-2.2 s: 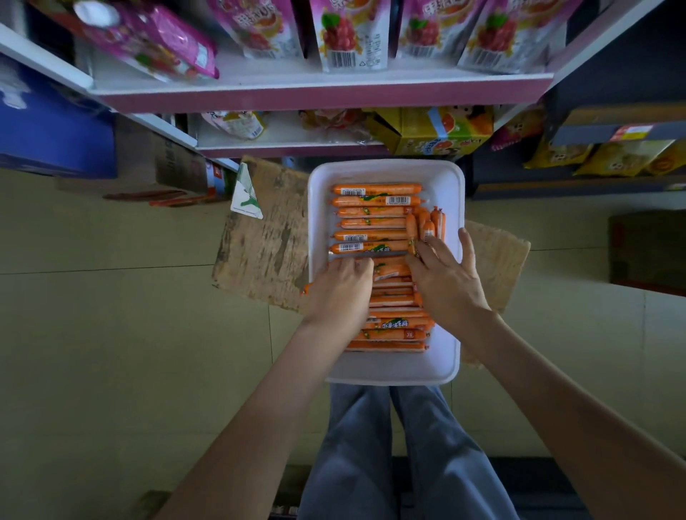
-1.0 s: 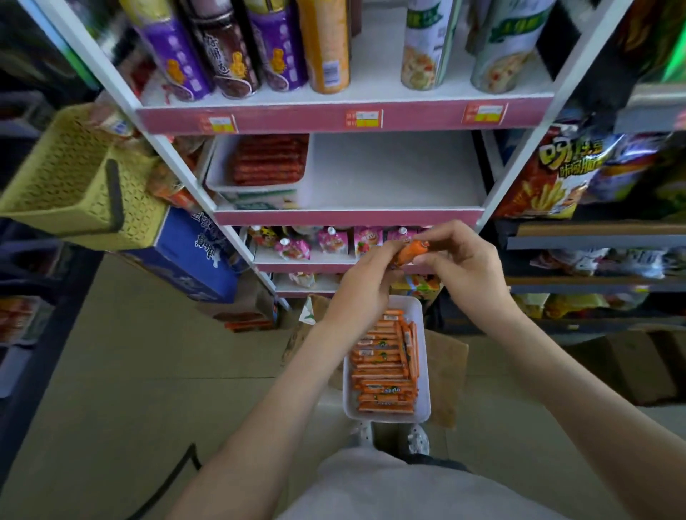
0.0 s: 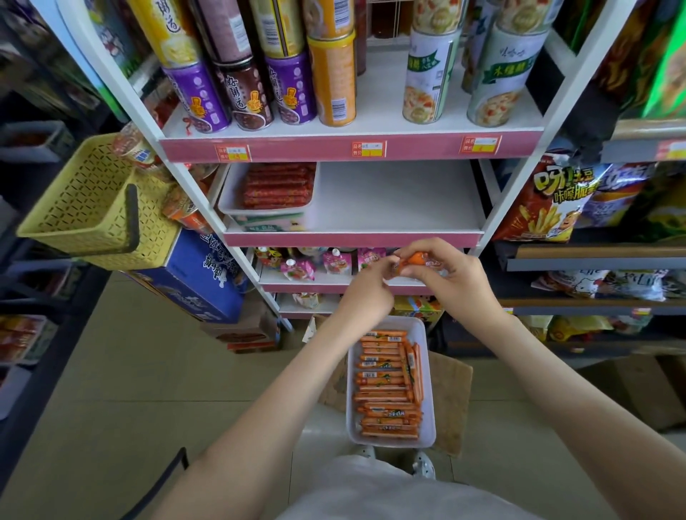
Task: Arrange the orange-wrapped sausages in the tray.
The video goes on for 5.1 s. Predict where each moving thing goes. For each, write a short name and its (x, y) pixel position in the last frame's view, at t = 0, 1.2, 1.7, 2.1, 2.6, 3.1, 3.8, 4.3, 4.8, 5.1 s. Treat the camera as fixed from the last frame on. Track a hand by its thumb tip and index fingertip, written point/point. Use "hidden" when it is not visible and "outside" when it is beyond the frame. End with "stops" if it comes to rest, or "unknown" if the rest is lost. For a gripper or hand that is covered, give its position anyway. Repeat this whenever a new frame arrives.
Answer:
orange-wrapped sausage: (411, 259) (424, 276) (421, 323) (396, 360) hidden hidden hidden hidden hidden hidden
orange-wrapped sausage: (379, 352) (379, 352) (379, 352) (379, 352) (379, 352) (383, 346) (373, 340) (392, 328) (388, 330) (379, 320)
left hand: (391, 280)/(399, 256) (408, 303)/(410, 304) (392, 354)/(410, 337) (389, 386)/(394, 376) (371, 383)/(372, 362) (374, 359)/(375, 350) (363, 352)/(360, 349) (382, 343)/(386, 333) (385, 339)/(391, 337) (381, 330)/(379, 326)
right hand: (403, 268)/(401, 253) (438, 256)/(433, 246) (447, 292)/(434, 295) (395, 361)/(391, 347) (397, 385)/(397, 368) (398, 384)/(399, 362) (393, 377)/(395, 356) (408, 322)/(403, 324) (402, 325)/(395, 322) (396, 308)/(398, 320)

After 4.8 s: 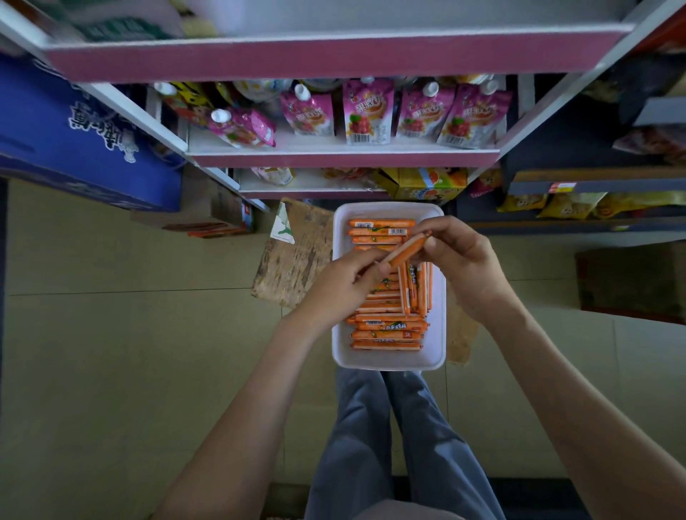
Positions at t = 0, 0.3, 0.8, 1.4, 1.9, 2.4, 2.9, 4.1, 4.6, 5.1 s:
orange-wrapped sausage: (399, 255) (383, 244) (376, 239) (132, 217) hidden outside outside hidden hidden hidden
orange-wrapped sausage: hidden hidden hidden hidden hidden hidden hidden hidden (369, 258) (437, 214)
left hand: (391, 261)/(399, 255) (385, 254)/(381, 246) (368, 254)/(370, 230) (170, 275)/(153, 229) outside outside outside (372, 273)/(376, 264) (358, 266)/(353, 260) (411, 226)/(407, 211)
right hand: (421, 239)/(410, 234) (416, 213)/(418, 236) (422, 190)/(419, 232) (147, 226)/(147, 221) outside outside outside (396, 280)/(397, 258) (392, 277)/(401, 247) (500, 170)/(492, 193)

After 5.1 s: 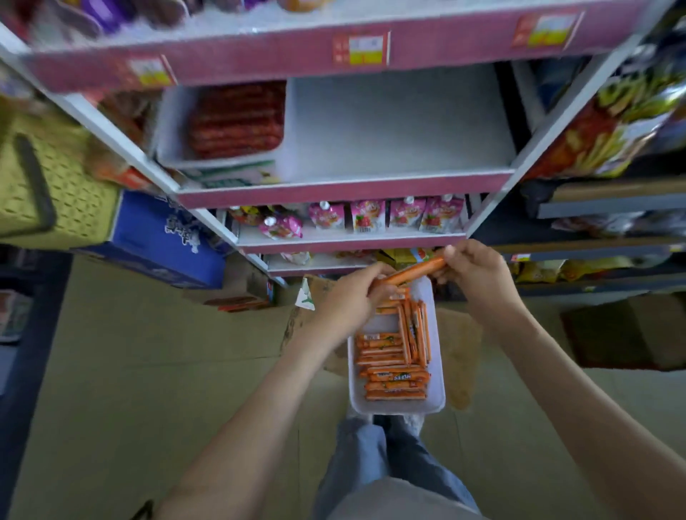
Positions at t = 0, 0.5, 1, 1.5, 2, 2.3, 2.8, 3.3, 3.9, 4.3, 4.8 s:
orange-wrapped sausage: (409, 274) (403, 212) (396, 190) (442, 195) (419, 224) (408, 221) (405, 206) (395, 258) (439, 261) (430, 290) (421, 311)
left hand: (398, 283)/(396, 275) (420, 211)/(428, 199) (395, 199)/(387, 201) (404, 224)/(407, 191) (432, 230)/(424, 236) (415, 232)/(405, 220) (375, 222)/(373, 197) (419, 238)/(405, 235) (433, 279)/(427, 301) (425, 314)/(419, 310) (374, 342)/(373, 327)
right hand: (444, 250)/(440, 262) (456, 215)/(438, 223) (402, 185)/(399, 172) (521, 167)/(506, 181) (466, 163)/(425, 178) (401, 230)/(395, 207) (471, 187)/(466, 186) (425, 218)/(415, 192) (483, 202)/(460, 215) (420, 288)/(413, 288) (418, 320)/(424, 297)

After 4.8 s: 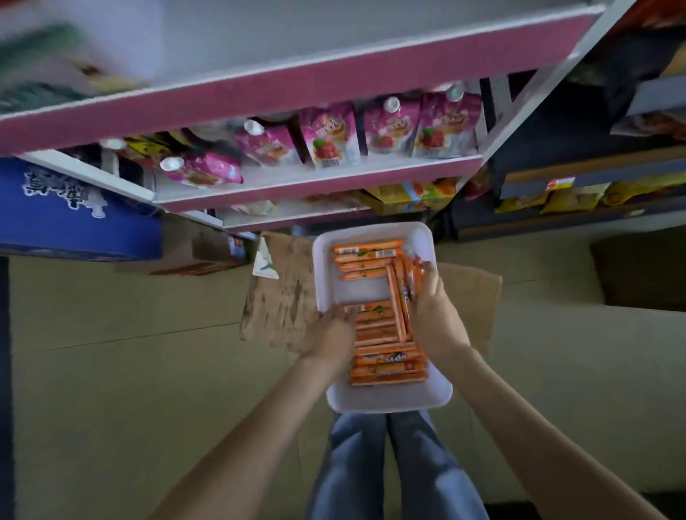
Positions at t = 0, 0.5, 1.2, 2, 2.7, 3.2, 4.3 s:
orange-wrapped sausage: (364, 307) (374, 306) (361, 289) hidden hidden hidden hidden
left hand: (356, 329)/(355, 306) (358, 308)/(361, 299) (339, 308)/(338, 296) unknown
right hand: (415, 296)/(423, 260) (392, 321)/(386, 294) (394, 274)/(385, 260) unknown

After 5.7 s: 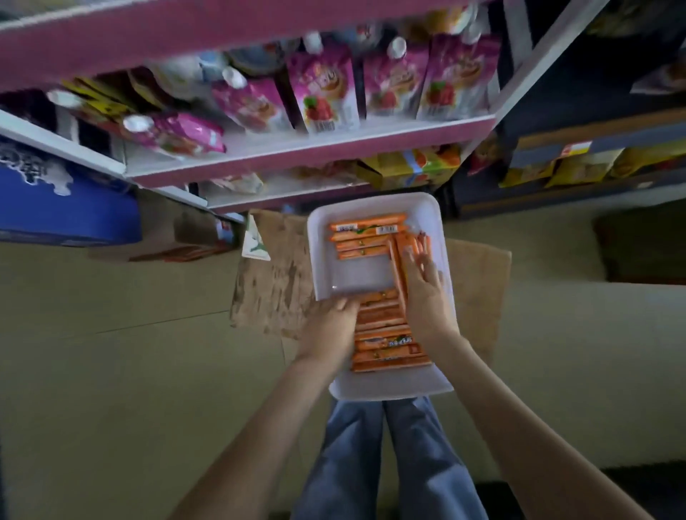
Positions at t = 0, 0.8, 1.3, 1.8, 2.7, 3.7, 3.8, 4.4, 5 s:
orange-wrapped sausage: (370, 298) (356, 287) (462, 222) hidden hidden hidden hidden hidden hidden
left hand: (349, 322)/(360, 299) (350, 291)/(340, 291) (442, 252)/(437, 229) unknown
right hand: (410, 283)/(408, 238) (391, 289)/(392, 254) (509, 160)/(517, 173) unknown

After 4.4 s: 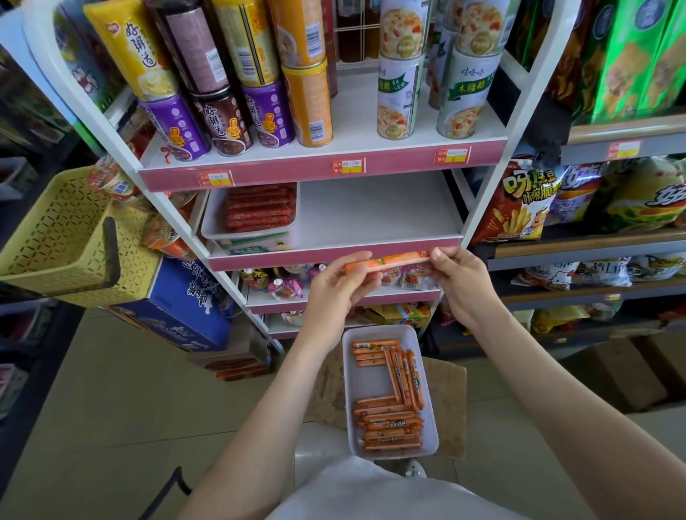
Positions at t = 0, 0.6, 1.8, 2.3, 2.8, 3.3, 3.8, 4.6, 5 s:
orange-wrapped sausage: (388, 262) (380, 271) (407, 370) hidden hidden hidden hidden hidden hidden
orange-wrapped sausage: (375, 401) (375, 401) (375, 401) (381, 397) (362, 380) (374, 357) (374, 300) (373, 280) (383, 268)
left hand: (365, 265)/(371, 256) (378, 266)/(382, 261) (366, 389)/(367, 389) (374, 401)/(377, 388) (348, 381)/(347, 376) (360, 364)/(364, 361) (365, 296)/(371, 291) (380, 285)/(368, 276) (377, 280)/(377, 262)
right hand: (430, 250)/(430, 255) (384, 285)/(383, 264) (407, 389)/(399, 375) (393, 394)/(392, 369) (392, 400)/(390, 380) (391, 344)/(385, 339) (419, 303)/(417, 309) (390, 262)/(383, 266) (425, 263)/(422, 260)

